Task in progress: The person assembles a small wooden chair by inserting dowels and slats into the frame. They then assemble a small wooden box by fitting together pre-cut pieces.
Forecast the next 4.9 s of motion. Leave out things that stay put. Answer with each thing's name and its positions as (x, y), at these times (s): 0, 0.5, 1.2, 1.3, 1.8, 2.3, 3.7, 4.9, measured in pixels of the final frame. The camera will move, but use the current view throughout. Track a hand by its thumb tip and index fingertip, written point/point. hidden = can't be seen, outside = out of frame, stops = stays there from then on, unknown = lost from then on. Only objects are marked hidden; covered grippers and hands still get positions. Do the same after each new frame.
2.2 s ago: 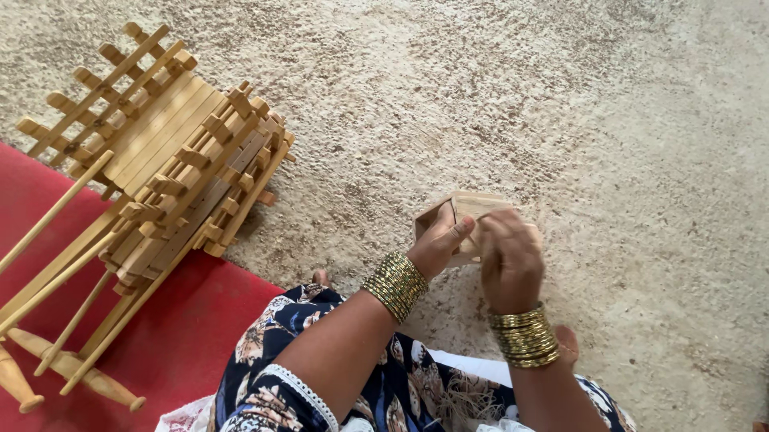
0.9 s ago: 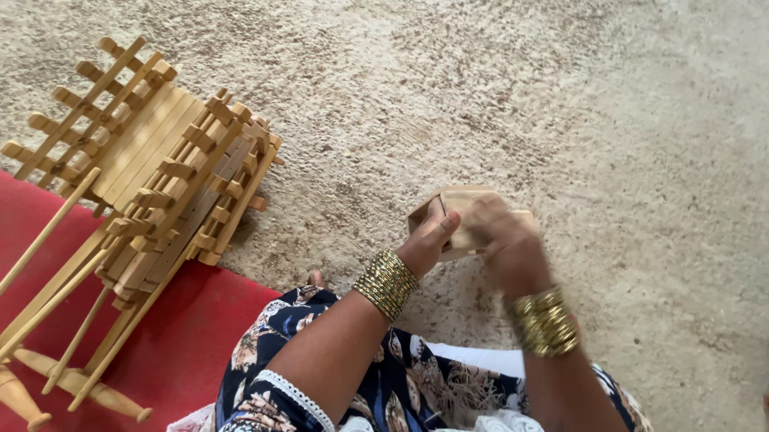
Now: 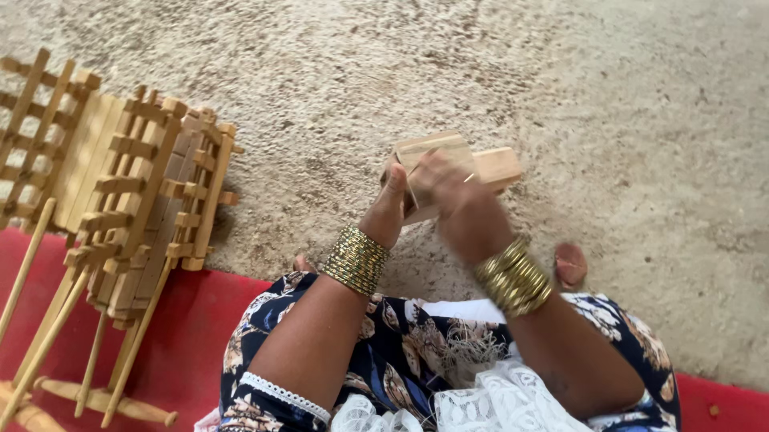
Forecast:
wooden toy truck body: (451, 172) (451, 169) (444, 172) (442, 170) (457, 173) (463, 181) (461, 188) (455, 189)
small folded sandpaper piece: (416, 178) (435, 167) (462, 152) (446, 158) hidden hidden (442, 155) (442, 180)
left hand: (397, 170)/(422, 150) (393, 168)/(429, 153) (397, 168)/(424, 148) (396, 164)/(430, 150) (469, 199)/(459, 153) (449, 229)/(464, 179) (438, 230)/(442, 221) (438, 225)/(457, 209)
right hand: (440, 183)/(421, 181) (432, 192)/(417, 184) (481, 153)/(459, 146) (462, 168)/(443, 162) (497, 142)/(479, 135) (505, 186)/(484, 179) (470, 164)/(448, 155) (484, 188)/(448, 184)

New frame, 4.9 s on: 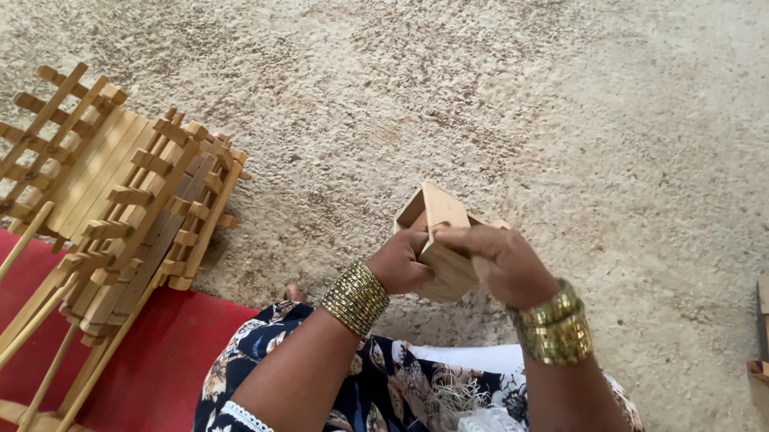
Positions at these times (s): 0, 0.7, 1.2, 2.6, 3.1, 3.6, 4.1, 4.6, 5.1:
wooden toy truck body: (447, 240) (443, 240) (443, 226) (422, 215) (415, 215) stops
small folded sandpaper piece: (437, 230) (465, 222) (467, 199) (426, 222) (425, 215) (424, 214) (401, 222) (415, 219) (416, 221)
left hand: (428, 273)/(447, 260) (429, 261)/(444, 235) (432, 248)/(434, 206) (388, 203)/(398, 190) (379, 194)/(389, 185) (372, 195)/(389, 181) (379, 195)/(401, 186) (384, 192)/(396, 184) (368, 187)/(389, 185)
right hand: (475, 243)/(442, 235) (498, 238)/(467, 224) (482, 213)/(460, 206) (444, 239)/(433, 218) (424, 224)/(421, 219) (426, 228)/(421, 220) (412, 233)/(408, 226) (415, 236)/(414, 230) (413, 240)/(414, 243)

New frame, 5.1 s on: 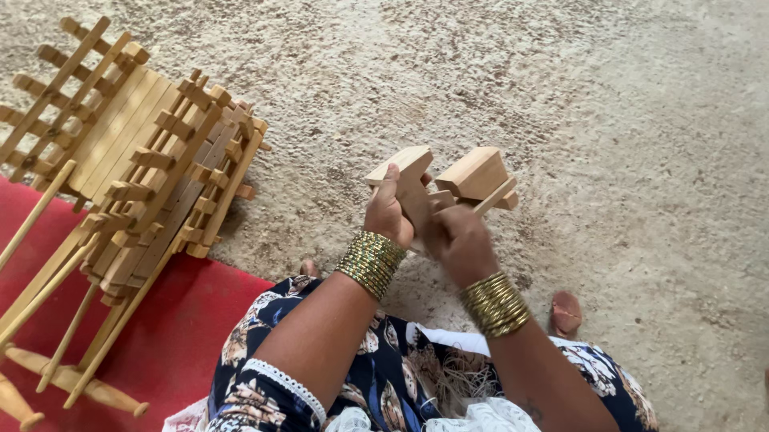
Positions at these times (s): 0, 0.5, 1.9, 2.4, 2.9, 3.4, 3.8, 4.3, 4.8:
wooden toy truck body: (437, 192) (436, 194) (472, 221) (452, 208) (447, 201) (470, 214) (453, 201) (460, 201) (459, 197)
small folded sandpaper piece: (437, 203) (437, 206) hidden (479, 210) (475, 209) (507, 207) (443, 190) stops
left hand: (391, 165)/(412, 164) (391, 167)/(409, 163) (477, 252)/(485, 219) (435, 229)/(438, 200) (427, 185)/(424, 185) (453, 216)/(446, 210) (454, 212)/(446, 198) (462, 237)/(452, 209) (467, 243)/(459, 202)
right hand: (434, 222)/(434, 226) (437, 229)/(439, 226) (507, 211)/(495, 205) (498, 219)/(483, 210) (492, 222)/(478, 211) (537, 213)/(512, 201) (460, 201)/(449, 189) (464, 207)/(449, 201) (460, 205)/(446, 198)

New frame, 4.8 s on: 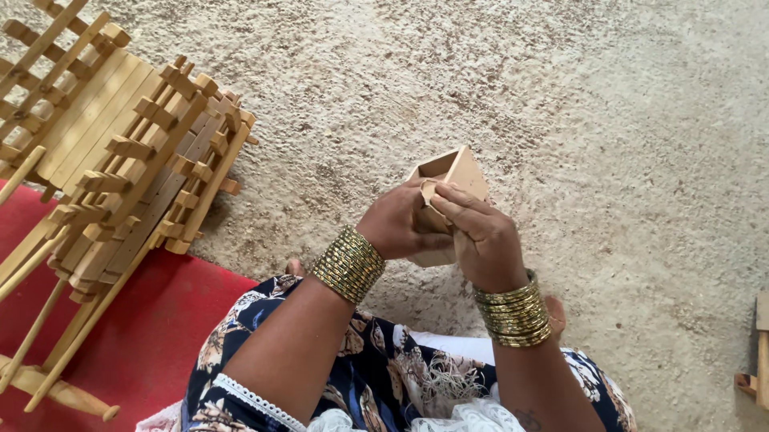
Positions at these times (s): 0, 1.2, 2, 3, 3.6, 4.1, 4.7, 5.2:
wooden toy truck body: (449, 199) (439, 202) (433, 198) (437, 205) (462, 192) (444, 188) (430, 194) (430, 192)
small folded sandpaper piece: (430, 193) (457, 180) (454, 180) (459, 183) (454, 199) (450, 212) (445, 226) (449, 220)
left hand: (456, 246)/(450, 204) (451, 228)/(438, 192) (443, 205)/(421, 182) (430, 187)/(424, 180) (450, 207)/(462, 172) (418, 190)/(423, 170) (390, 169)/(391, 159) (384, 166)/(386, 155)
right hand: (450, 207)/(437, 200) (469, 199)/(458, 181) (462, 196)/(456, 187) (478, 201)/(464, 191) (498, 230)/(500, 214) (458, 234)/(448, 225) (452, 237)/(447, 228) (449, 231)/(446, 225)

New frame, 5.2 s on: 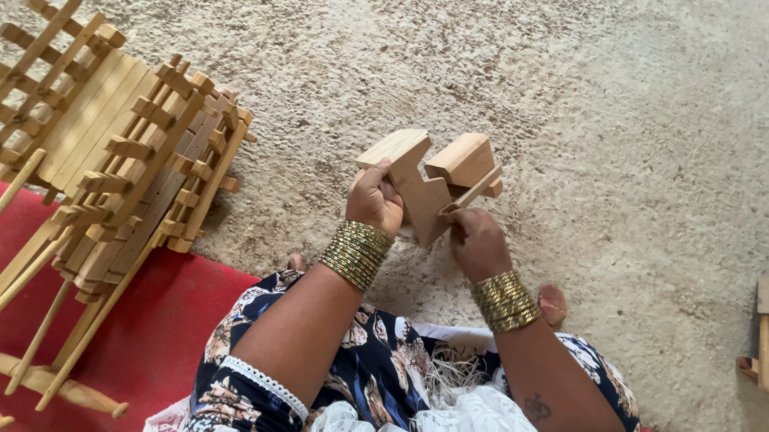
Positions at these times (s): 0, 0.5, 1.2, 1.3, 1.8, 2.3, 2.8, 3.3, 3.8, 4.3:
small folded sandpaper piece: (449, 211) (455, 201) (451, 184) (451, 196) (449, 194) (450, 194) (451, 199) (447, 194) (441, 191) (419, 230)
left hand: (383, 160)/(385, 148) (384, 161)/(387, 149) (411, 177)/(412, 158) (414, 181)/(415, 161) (413, 183)/(412, 161) (411, 183)/(410, 160) (417, 188)/(414, 161) (410, 181)/(412, 158) (405, 175)/(405, 156) (389, 161)/(400, 156)
right hand: (450, 222)/(446, 217) (453, 218)/(451, 202) (460, 205)/(457, 191) (449, 208)/(447, 196) (447, 214)/(443, 194) (444, 218)/(442, 197) (445, 215)/(444, 209) (442, 215)/(441, 207) (442, 211)/(438, 190) (429, 232)/(424, 232)

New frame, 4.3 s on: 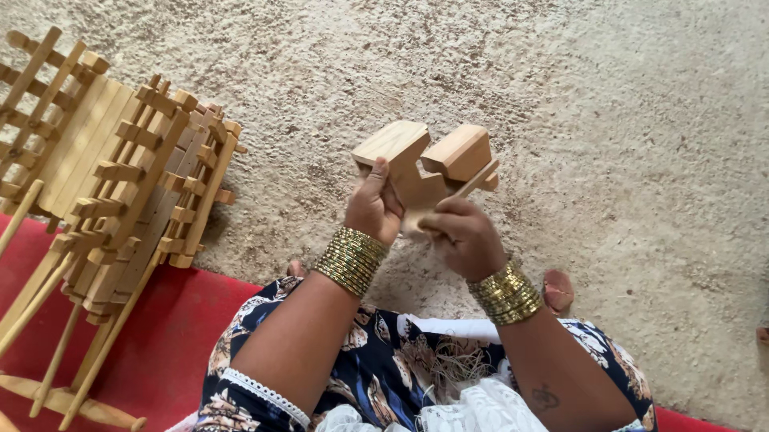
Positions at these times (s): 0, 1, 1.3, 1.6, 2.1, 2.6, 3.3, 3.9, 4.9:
wooden toy truck body: (424, 170) (420, 181) (417, 182) (420, 182) (421, 184) (423, 179) (447, 187) (450, 195) (439, 194)
small folded sandpaper piece: (417, 224) (409, 228) (451, 190) (461, 189) (471, 176) (489, 168) (490, 176) (490, 182) (469, 183)
left hand: (380, 158)/(392, 151) (372, 160)/(396, 155) (366, 161)/(391, 159) (358, 159)/(382, 161) (367, 161)/(389, 163) (375, 158)/(408, 158) (432, 197)/(434, 170) (416, 212)/(435, 177) (413, 213)/(434, 181)
right hand: (427, 226)/(422, 226) (420, 240)/(414, 241) (460, 206)/(454, 198) (460, 202)/(456, 195) (469, 180)/(468, 166) (490, 179)/(484, 171) (467, 172)/(466, 167) (506, 196)/(483, 186) (489, 192)/(470, 185)

